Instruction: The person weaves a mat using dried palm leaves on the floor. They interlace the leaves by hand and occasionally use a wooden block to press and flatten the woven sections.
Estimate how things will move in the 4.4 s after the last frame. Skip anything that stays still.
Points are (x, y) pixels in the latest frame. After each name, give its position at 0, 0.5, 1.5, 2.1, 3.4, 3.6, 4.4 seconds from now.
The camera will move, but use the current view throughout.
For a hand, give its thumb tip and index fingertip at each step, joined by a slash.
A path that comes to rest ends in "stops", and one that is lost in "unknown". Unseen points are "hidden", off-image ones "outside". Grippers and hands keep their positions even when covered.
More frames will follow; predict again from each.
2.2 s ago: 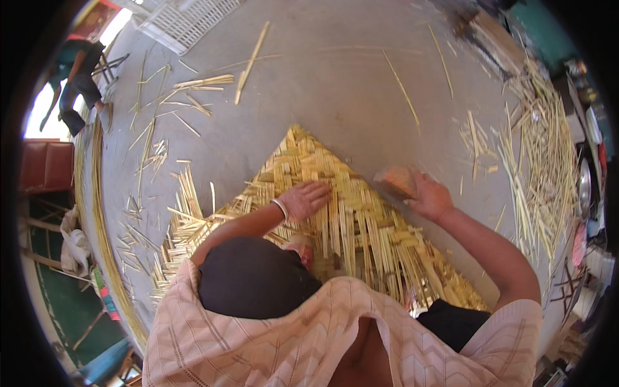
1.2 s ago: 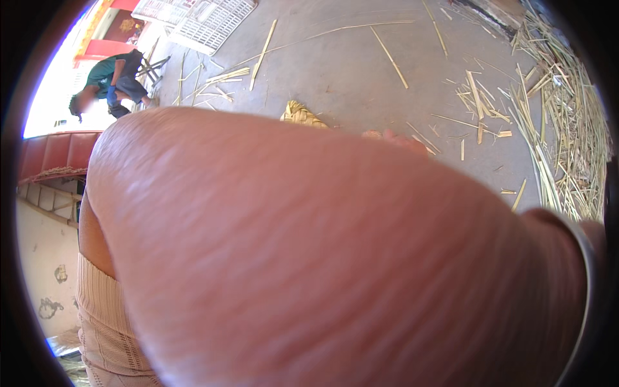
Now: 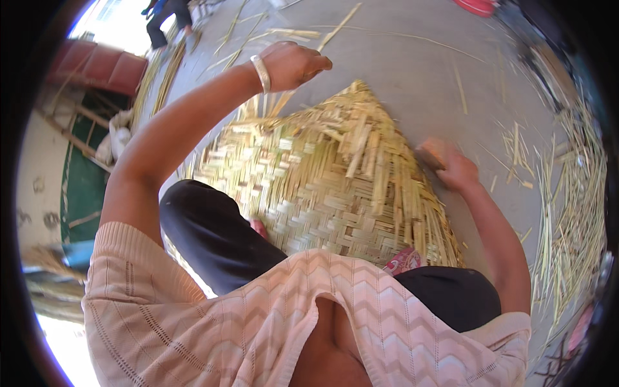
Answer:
reddish brick: (431, 153) (449, 158) (362, 69) (300, 86) (285, 148) (267, 124) (262, 97)
woven palm leaf mat: (324, 189) (324, 189) (338, 209) (331, 219) (346, 228) (345, 225) (337, 220)
left hand: (313, 71)/(323, 67) (195, 157)/(195, 149) (237, 146)/(249, 145) (241, 176)/(244, 145) (272, 203)/(281, 180) stops
right hand: (440, 172)/(446, 142) (453, 171)/(461, 147) (367, 76)/(367, 51) (306, 86)/(305, 72) (298, 140)/(285, 136) (281, 116)/(264, 105) (275, 96)/(257, 82)

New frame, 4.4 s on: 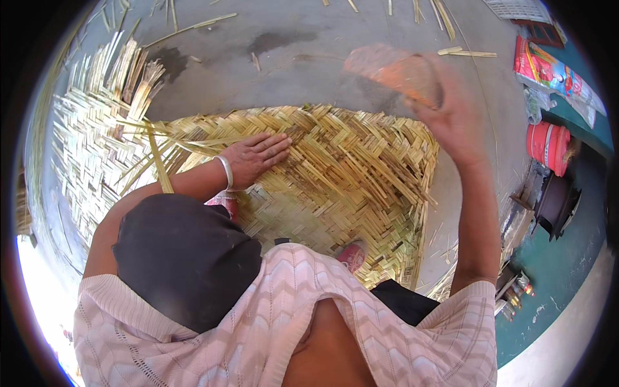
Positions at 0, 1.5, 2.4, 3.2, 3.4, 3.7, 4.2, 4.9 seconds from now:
reddish brick: (397, 74) (253, 98) (234, 88) (266, 82) (272, 81) (282, 89) (284, 91) (213, 109)
woven palm leaf mat: (295, 189) (271, 190) (268, 198) (196, 189) (196, 189) (211, 154) (200, 181) (225, 198)
left hand: (262, 168)/(287, 148) (265, 167)/(292, 149) (228, 168)/(263, 146) (262, 175)/(304, 143) (183, 45)/outside (149, 46)/(140, 27) (133, 105)/(145, 92) (148, 184)/(163, 148)
right hand: (413, 102)/(419, 58) (278, 108)/(266, 72) (249, 94)/(243, 76) (274, 100)/(274, 69) (290, 97)/(288, 70) (305, 102)/(292, 69) (299, 106)/(292, 67) (227, 127)/(228, 80)

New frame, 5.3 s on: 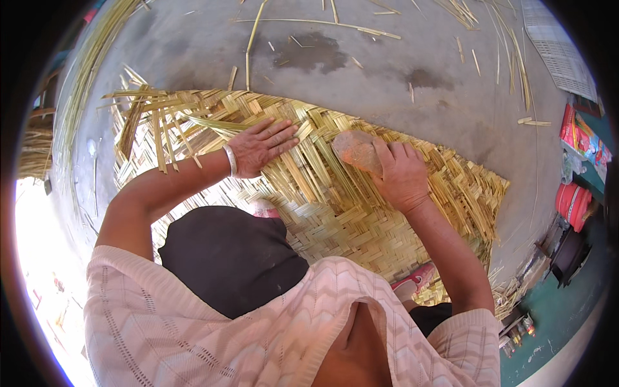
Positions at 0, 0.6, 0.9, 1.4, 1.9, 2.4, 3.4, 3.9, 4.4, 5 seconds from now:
reddish brick: (358, 151) (366, 144) (437, 73) (369, 104) (304, 106) (233, 83) (248, 78) (245, 77) (246, 75) (255, 67)
woven palm leaf mat: (314, 198) (318, 203) (319, 201) (317, 199) (310, 194) (294, 198) (236, 159) (274, 189) (261, 189) (152, 165)
left hand: (266, 163)/(298, 137) (267, 166)/(301, 148) (267, 167)/(299, 149) (271, 165)/(302, 149) (275, 167)/(304, 150) (281, 169)/(307, 154) (284, 174)/(304, 158) (272, 162)/(298, 154) (275, 157)/(294, 150) unknown
right hand: (375, 169)/(378, 136) (381, 160)/(386, 124) (433, 115)/(470, 64) (382, 123)/(391, 77) (329, 123)/(325, 81) (271, 93)/(264, 52) (276, 99)/(272, 61) (268, 96)/(266, 62) (266, 92)/(265, 59) (279, 89)/(283, 48)

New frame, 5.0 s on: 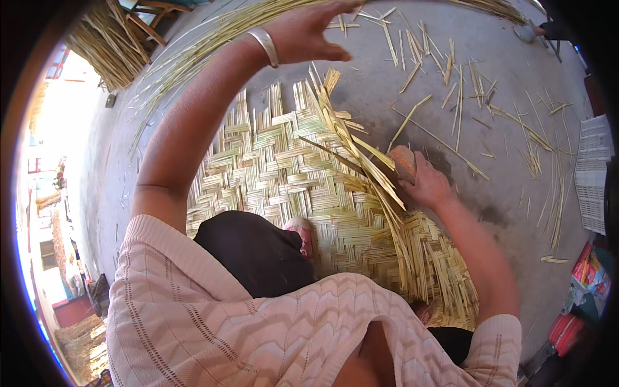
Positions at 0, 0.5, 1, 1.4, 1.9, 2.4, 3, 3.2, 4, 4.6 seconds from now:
reddish brick: (402, 163) (404, 167) (398, 170) (366, 169) (374, 130) (360, 146) (372, 125) (377, 115) stops
woven palm leaf mat: (314, 193) (298, 180) (311, 198) (326, 223) (318, 217) (318, 213) (283, 174) (260, 172) (260, 175) (262, 180)
left hand: (347, 70)/(366, 13) (355, 133)/(353, 123) (344, 179)/(368, 164) (309, 210)/(344, 194) (316, 212)/(344, 192) (319, 206)/(347, 193) (334, 206)/(356, 190) (344, 203)/(359, 182) (316, 141)/(308, 117) (314, 142)/(311, 121)
right hand: (402, 184)/(417, 153) (409, 186)/(421, 156) (407, 187)/(423, 156) (378, 194)/(393, 159) (386, 156)/(411, 117) (372, 166)/(389, 137) (366, 123)/(377, 96) (323, 100)/(334, 110) (312, 87)/(300, 107) (313, 83)/(303, 105)

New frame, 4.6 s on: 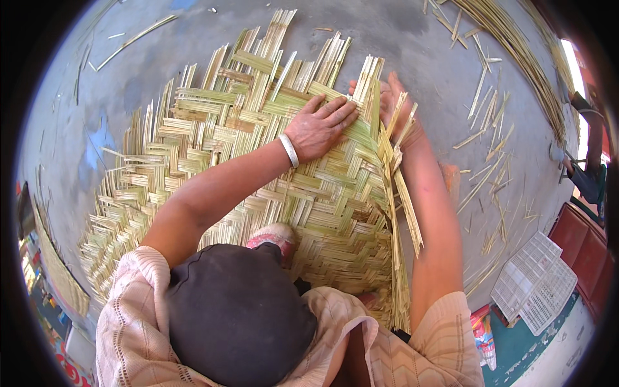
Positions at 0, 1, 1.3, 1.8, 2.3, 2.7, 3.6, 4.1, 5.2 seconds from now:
reddish brick: (450, 184) (450, 184) (450, 184) (450, 184) (450, 184) (450, 184) (368, 144) (390, 112) (418, 140)
woven palm leaf mat: (280, 193) (270, 191) (271, 195) (262, 199) (273, 201) (278, 199) (274, 196) hidden (277, 196)
left hand: (343, 137)/(356, 111) (286, 115)/(296, 93) (338, 129)/(332, 88) (335, 121)/(335, 92) (335, 127)/(331, 89) (329, 119)/(329, 87) (330, 116)/(330, 86) unknown
right hand: (391, 72)/(356, 82) (309, 113)/(333, 88) (312, 117)/(327, 88) (352, 114)/(360, 94) (304, 178)/(325, 144) (387, 180)/(416, 155) (361, 165)/(398, 128) (374, 133)/(424, 94) (410, 144)/(444, 114)

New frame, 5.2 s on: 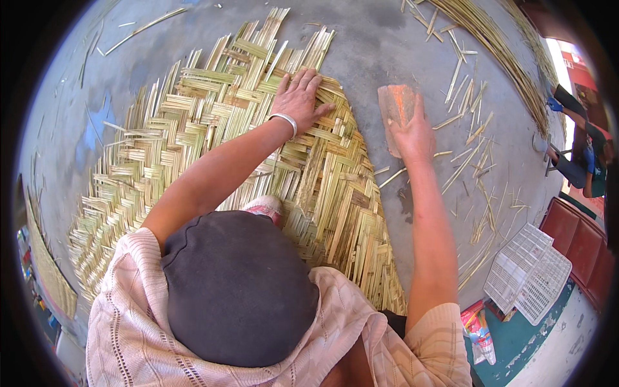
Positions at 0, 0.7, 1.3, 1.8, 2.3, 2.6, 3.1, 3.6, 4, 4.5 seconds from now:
reddish brick: (398, 116) (335, 93) (397, 109) stops
woven palm leaf mat: (266, 174) (263, 180) (261, 180) (256, 175) (245, 171) (222, 163) (232, 149) (232, 146) (239, 146) (238, 146)
left hand: (331, 104)/(317, 73) (310, 98)/(315, 77) (311, 96)/(316, 73) (313, 104)/(315, 81) (288, 87)/(295, 73) (187, 50)/(181, 53) (229, 61)/(229, 75) (253, 66)/(263, 73) (284, 42)/(290, 62) (303, 53)/(311, 60)
right hand: (390, 122)/(420, 93) (341, 119)/(356, 75) (389, 110)/(418, 87) (309, 96)/(323, 78) (297, 106)/(321, 82) (296, 101)/(318, 85) (306, 90)/(320, 87) (301, 100)/(318, 88) (300, 108)/(318, 88) (298, 107)/(317, 89)

